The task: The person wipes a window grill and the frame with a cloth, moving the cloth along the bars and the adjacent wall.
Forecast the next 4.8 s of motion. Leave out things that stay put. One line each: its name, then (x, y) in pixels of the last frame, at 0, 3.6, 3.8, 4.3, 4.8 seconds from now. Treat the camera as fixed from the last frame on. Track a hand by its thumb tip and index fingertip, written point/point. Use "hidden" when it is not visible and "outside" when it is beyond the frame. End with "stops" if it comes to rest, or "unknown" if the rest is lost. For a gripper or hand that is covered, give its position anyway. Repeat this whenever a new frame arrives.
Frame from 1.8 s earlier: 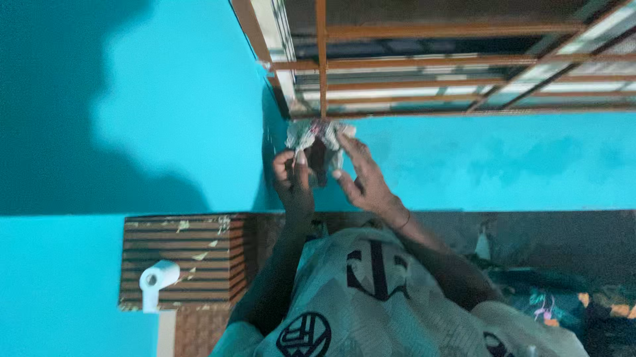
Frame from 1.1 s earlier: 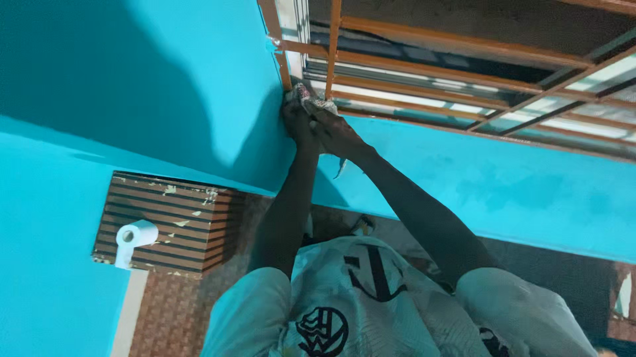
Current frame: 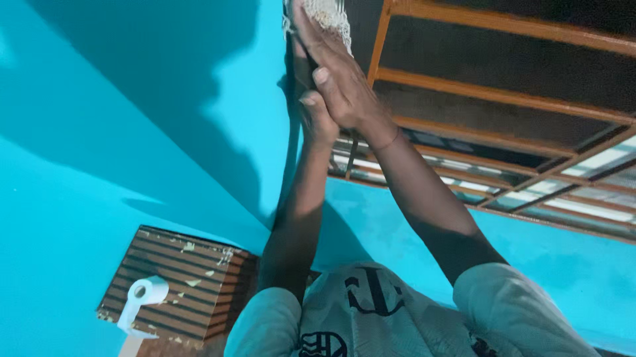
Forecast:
frayed white and pink cloth: (324, 18) outside outside outside outside
left hand: (307, 99)/(298, 39) outside outside unknown

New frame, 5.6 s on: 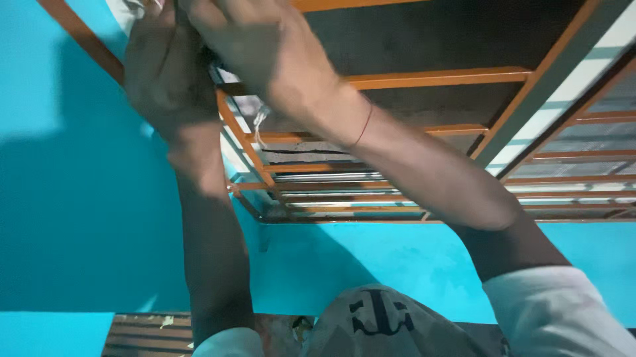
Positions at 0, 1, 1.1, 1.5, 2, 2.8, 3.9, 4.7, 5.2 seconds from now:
frayed white and pink cloth: (194, 25) (357, 79) (420, 87) (524, 88) (557, 89) (401, 121) (227, 142) (439, 158) (491, 158)
left hand: (203, 39)/(201, 10) (336, 102)/(355, 72) (397, 92)/(416, 61) (494, 86)/(541, 45) (525, 105)/(583, 77) (375, 158)/(401, 133) (228, 185)/(224, 175) (412, 184)/(432, 163) (474, 179)/(494, 165)
right hand: (235, 38)/(207, 1) (381, 107)/(378, 74) (438, 102)/(437, 68) (567, 95)/(565, 60) (579, 102)/(599, 71) (412, 165)/(414, 154) (242, 191)/(231, 180) (438, 183)/(435, 178) (491, 167)/(498, 165)

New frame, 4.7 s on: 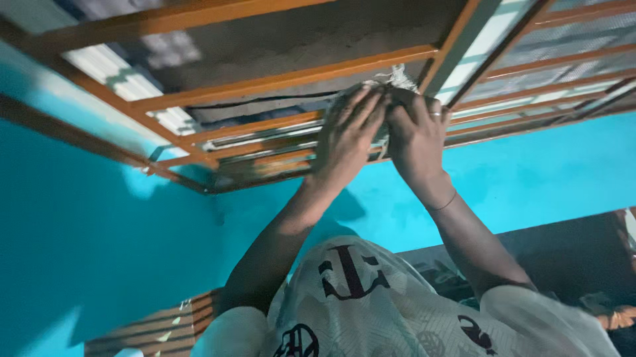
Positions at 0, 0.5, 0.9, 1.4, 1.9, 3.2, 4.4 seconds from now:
frayed white and pink cloth: (388, 91) (440, 81) (427, 90) (362, 126) (209, 167) (210, 169) (424, 113)
left hand: (365, 125)/(380, 98) (423, 107)/(440, 87) (416, 125)/(436, 105) (325, 157)/(335, 142) (223, 186)/(221, 173) (220, 191)/(209, 178) (393, 147)/(406, 135)
right hand: (390, 120)/(387, 114) (445, 93)/(450, 89) (434, 104)/(440, 97) (374, 145)/(372, 136) (242, 179)/(234, 171) (228, 191)/(215, 187) (411, 135)/(416, 127)

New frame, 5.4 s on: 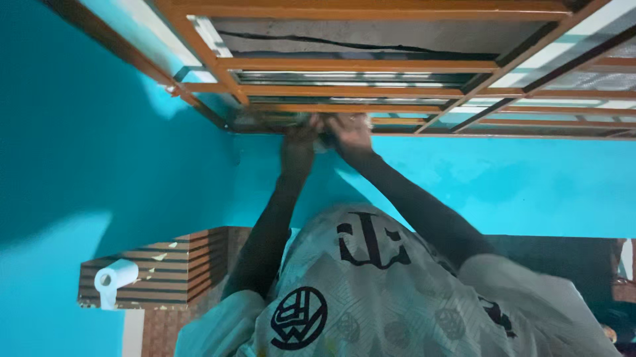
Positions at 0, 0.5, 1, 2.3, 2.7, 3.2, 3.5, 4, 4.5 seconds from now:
frayed white and pink cloth: (326, 129) (282, 121) (392, 129) (374, 126) (333, 124) (409, 133) (495, 78) (450, 51) (397, 136)
left hand: (310, 138)/(316, 122) (286, 130)/(284, 124) (375, 158)/(374, 143) (354, 147)/(367, 123) (326, 142)/(324, 125) (411, 170)/(417, 131) (460, 169)/(473, 105) (427, 161)/(421, 103) (396, 143)/(392, 116)
right hand: (336, 132)/(330, 119) (302, 135)/(298, 121) (383, 146)/(382, 131) (375, 149)/(372, 134) (331, 147)/(327, 133) (414, 154)/(421, 142) (484, 101)/(505, 85) (441, 70)/(451, 45) (397, 144)/(398, 137)

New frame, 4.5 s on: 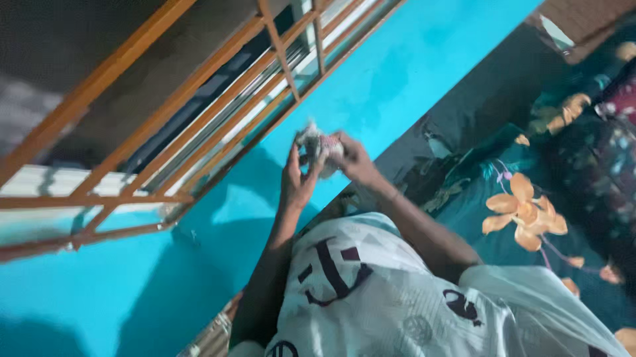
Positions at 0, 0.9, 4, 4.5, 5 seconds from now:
frayed white and pink cloth: (320, 149) (333, 184) hidden hidden hidden
left hand: (323, 159)/(302, 135) (310, 184)/(307, 183) unknown
right hand: (326, 154)/(322, 145) (362, 172)/(354, 157) unknown

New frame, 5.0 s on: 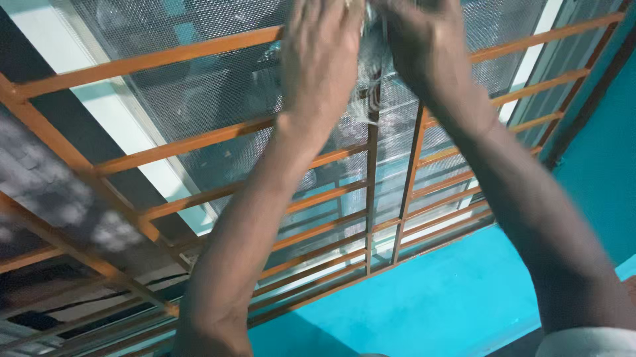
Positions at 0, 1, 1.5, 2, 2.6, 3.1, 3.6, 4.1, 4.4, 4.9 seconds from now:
frayed white and pink cloth: (370, 40) (259, 88) (68, 201) (239, 137) (18, 211) (43, 244) (114, 224) (338, 135) (367, 125) (404, 123)
left hand: (353, 18)/outside (246, 137)/(249, 117) (93, 211)/(53, 185) (224, 155)/(229, 131) (10, 229)/outside (63, 280)/(43, 263) (125, 262)/(119, 242) (335, 164)/(336, 149) (358, 154)/(363, 139) (386, 138)/(390, 129)
right hand: (393, 18)/(379, 8) (297, 126)/(280, 124) (126, 205)/(87, 202) (282, 144)/(260, 139) (65, 207)/(1, 189) (104, 255)/(61, 255) (159, 232)/(119, 211) (363, 155)/(344, 143) (405, 135)/(378, 124) (429, 129)/(420, 106)

